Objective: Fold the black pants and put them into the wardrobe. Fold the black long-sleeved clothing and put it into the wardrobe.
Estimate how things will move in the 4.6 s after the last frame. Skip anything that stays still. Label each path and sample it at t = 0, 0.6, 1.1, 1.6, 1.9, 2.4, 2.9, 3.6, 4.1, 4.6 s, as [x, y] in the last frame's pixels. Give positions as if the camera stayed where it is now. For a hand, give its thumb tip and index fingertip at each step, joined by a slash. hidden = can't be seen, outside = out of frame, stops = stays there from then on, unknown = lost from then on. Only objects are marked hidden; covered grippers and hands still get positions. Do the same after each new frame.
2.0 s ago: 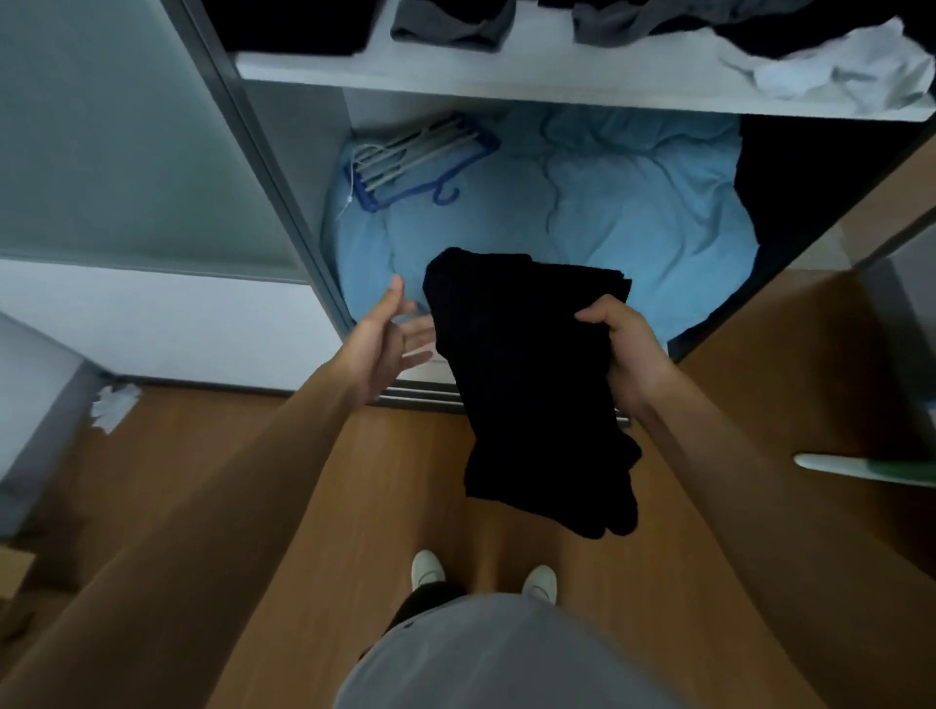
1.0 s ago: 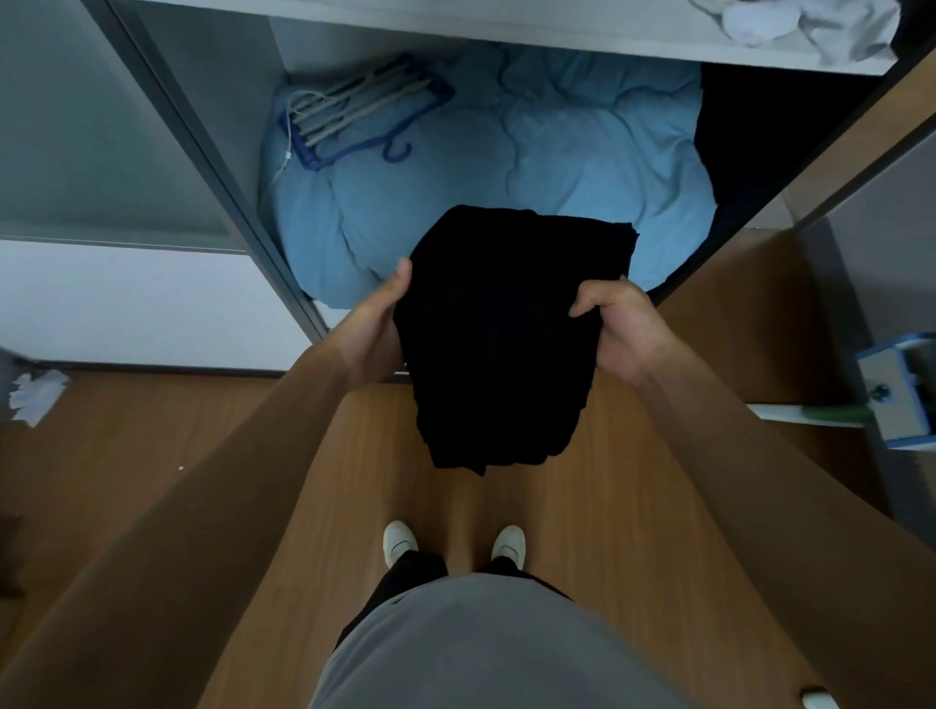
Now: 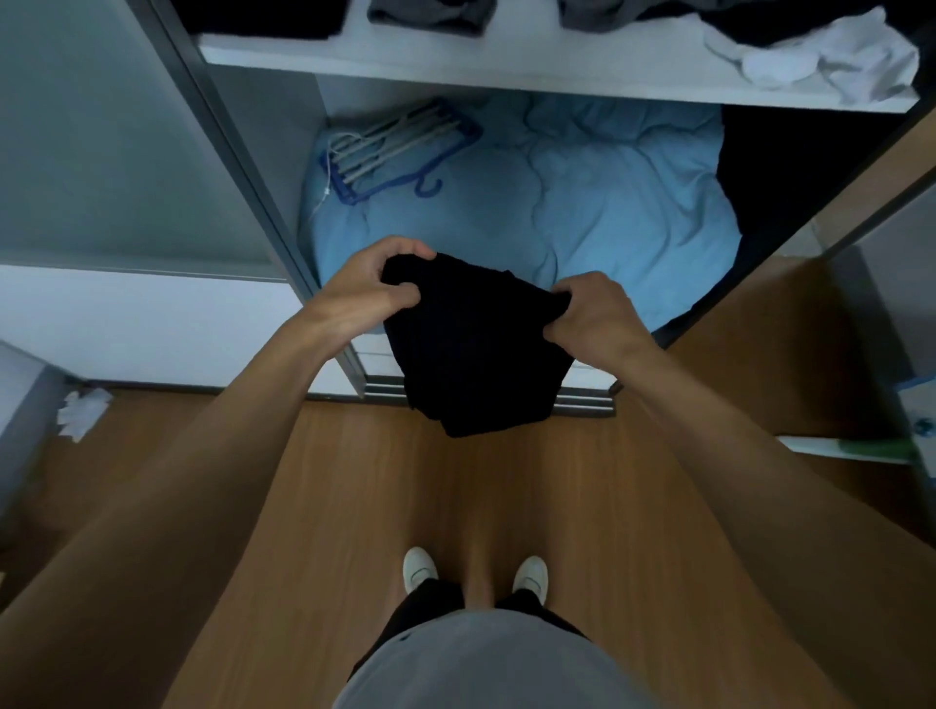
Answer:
black pants: [475, 344] [432, 271] [341, 140] outside outside outside outside outside outside outside
left hand: [419, 299]/[437, 259] [398, 218]/[406, 191] [316, 51]/[310, 12] outside outside outside outside outside outside outside
right hand: [558, 330]/[553, 330] [516, 255]/[516, 236] [447, 175]/[334, 225] outside outside outside outside outside outside outside

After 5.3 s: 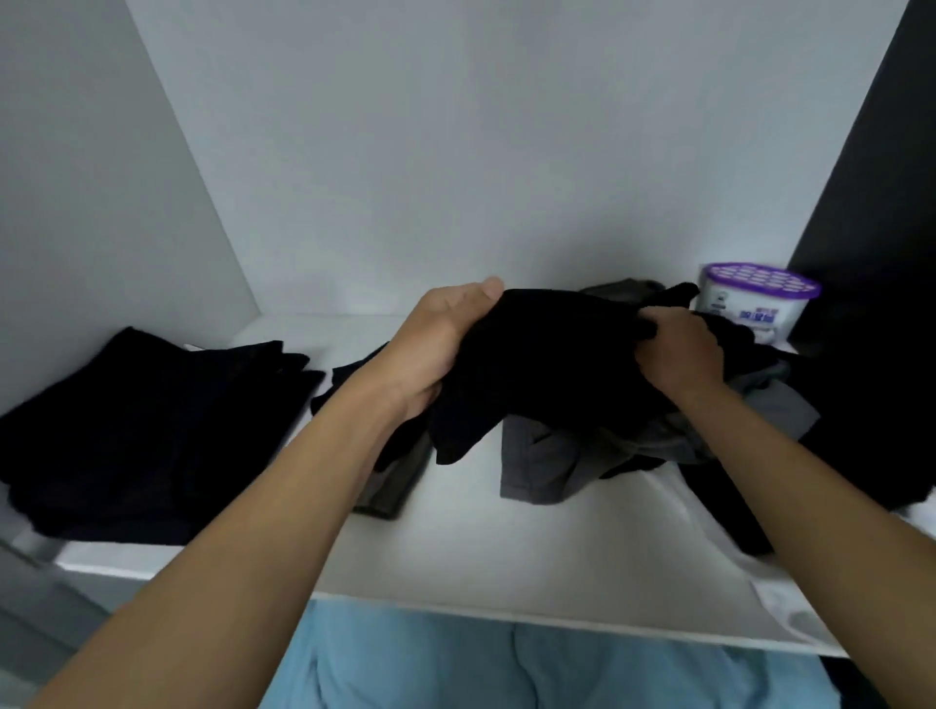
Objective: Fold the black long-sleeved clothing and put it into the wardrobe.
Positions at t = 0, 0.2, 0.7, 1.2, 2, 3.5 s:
black long-sleeved top: [548, 358] [467, 408] hidden hidden hidden hidden
left hand: [507, 283]/[524, 324] [386, 353]/[365, 402] outside outside outside outside
right hand: [646, 338]/[627, 333] [618, 292]/[584, 260] outside outside outside outside

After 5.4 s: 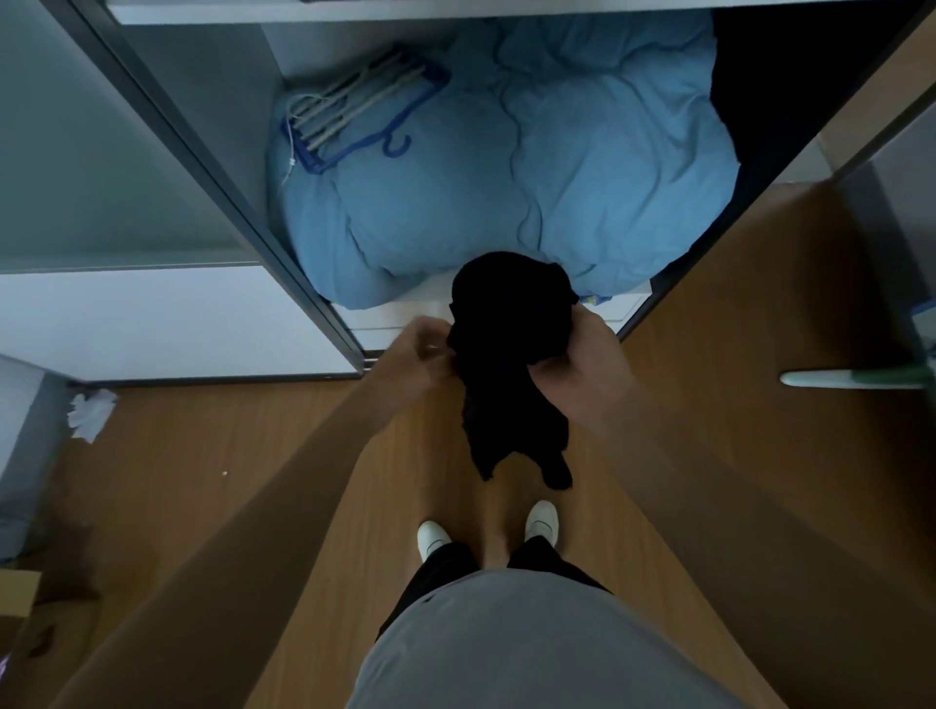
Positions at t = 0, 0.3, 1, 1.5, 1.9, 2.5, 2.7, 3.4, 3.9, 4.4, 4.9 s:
black long-sleeved top: [509, 358] [516, 355] [475, 353] [486, 374] [516, 365] [497, 350] [493, 344] [474, 350] [495, 354] [518, 362] [500, 382]
left hand: [471, 367]/[471, 346] [493, 337]/[496, 345] [489, 260]/[509, 277] [463, 260]/[465, 281] [473, 287]/[465, 242] [472, 232]/[475, 229] [411, 246]/[422, 253] [337, 263]/[350, 276] [405, 338]/[398, 327] [519, 281]/[528, 292] [503, 275]/[526, 283]

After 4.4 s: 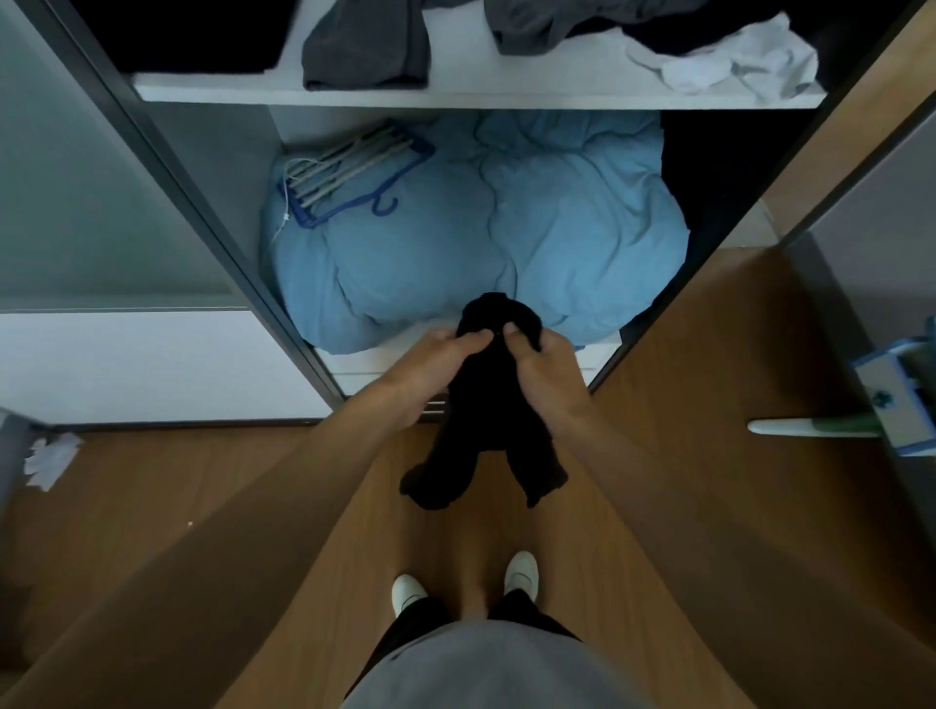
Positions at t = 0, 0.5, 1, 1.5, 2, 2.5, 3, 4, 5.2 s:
black long-sleeved top: [490, 402] [473, 420] [469, 410] [470, 403] [471, 412] [482, 422] [461, 421] [463, 402] [420, 428]
left hand: [491, 329]/[498, 339] [476, 323]/[496, 331] [467, 354]/[477, 330] [470, 313]/[476, 300] [453, 337]/[456, 323] [455, 344]/[468, 334] [414, 369]/[423, 384] [400, 393]/[387, 401] [287, 448]/[298, 451]
right hand: [509, 325]/[498, 332] [479, 349]/[484, 353] [503, 357]/[465, 347] [482, 307]/[478, 294] [472, 317]/[486, 336] [467, 317]/[490, 326] [465, 349]/[453, 347] [471, 284]/[490, 295] [434, 359]/[438, 348]

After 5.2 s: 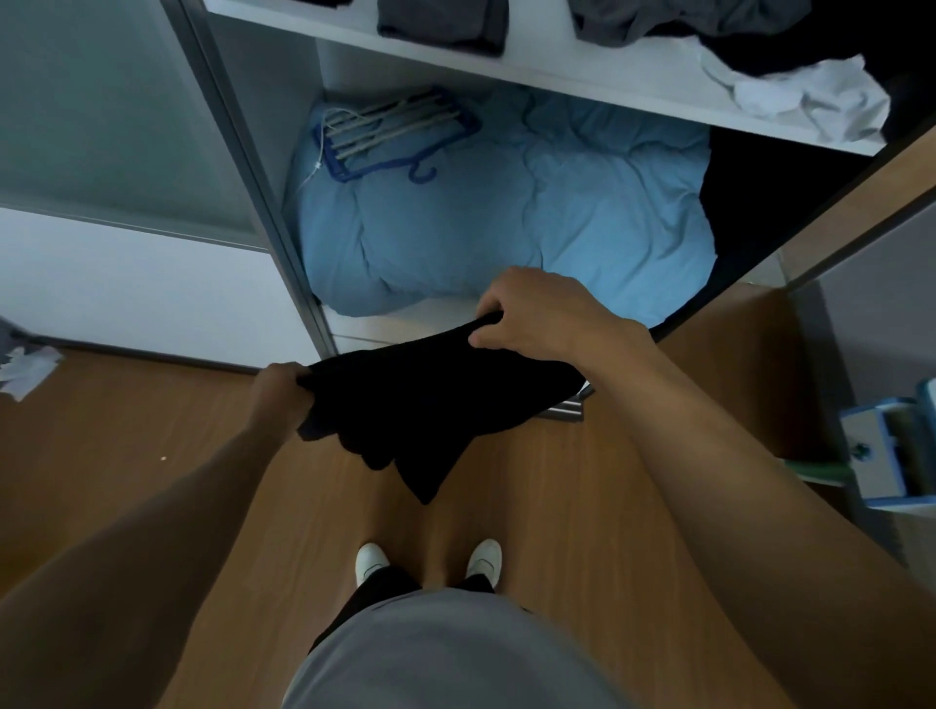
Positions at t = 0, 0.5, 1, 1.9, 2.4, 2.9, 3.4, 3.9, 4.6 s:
black long-sleeved top: [436, 398] [434, 381] [442, 400] [447, 403] [482, 426] [473, 411] [499, 377] [458, 393] [449, 389]
right hand: [472, 330]/[475, 321] [462, 264]/[451, 281] [461, 337]/[485, 349] [439, 359]/[461, 374] [467, 391]/[452, 404] [469, 349]/[458, 348] [535, 238]/[504, 256] [502, 364]/[496, 377] [502, 367]/[501, 363]

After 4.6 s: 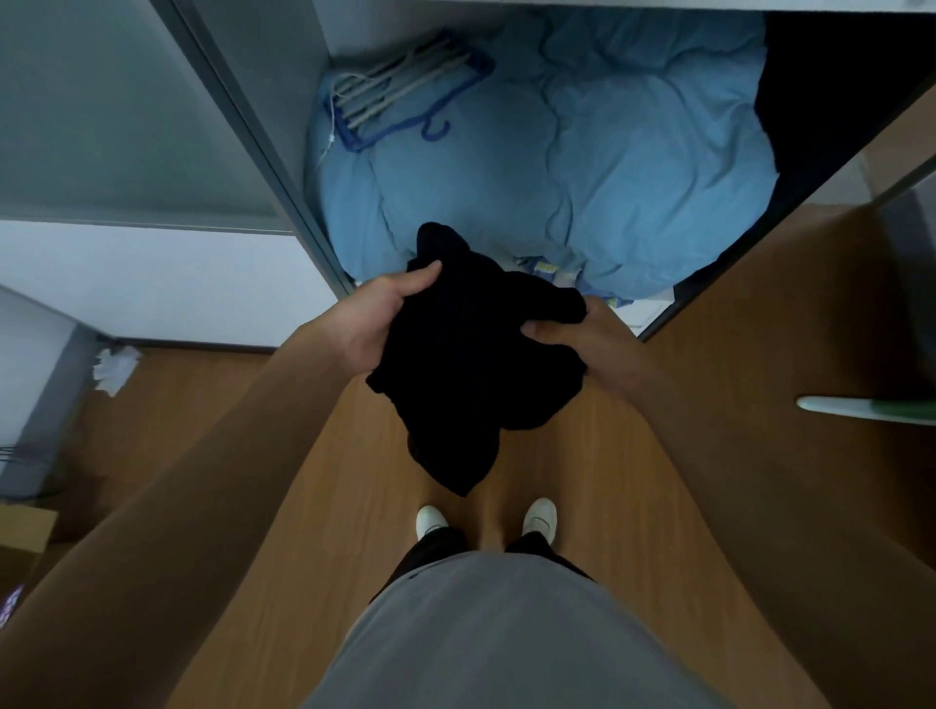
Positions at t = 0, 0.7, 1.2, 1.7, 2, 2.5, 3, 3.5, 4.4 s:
black long-sleeved top: [468, 354] [470, 362] [499, 345] [493, 367] [472, 350] [487, 350] [473, 361] [467, 370] [504, 382]
left hand: [445, 265]/[464, 292] [371, 277]/[439, 301] [446, 274]/[459, 276] [444, 270]/[464, 287] [420, 280]/[422, 288] [425, 277]/[419, 279] [453, 287]/[448, 291] [462, 276]/[465, 299] [462, 348]/[471, 318]
right hand: [520, 326]/[520, 321] [493, 291]/[492, 286] [574, 281]/[529, 295] [532, 318]/[524, 308] [560, 303]/[550, 302] [573, 274]/[586, 244] [518, 343]/[531, 331] [522, 345]/[499, 289] [544, 336]/[534, 321]

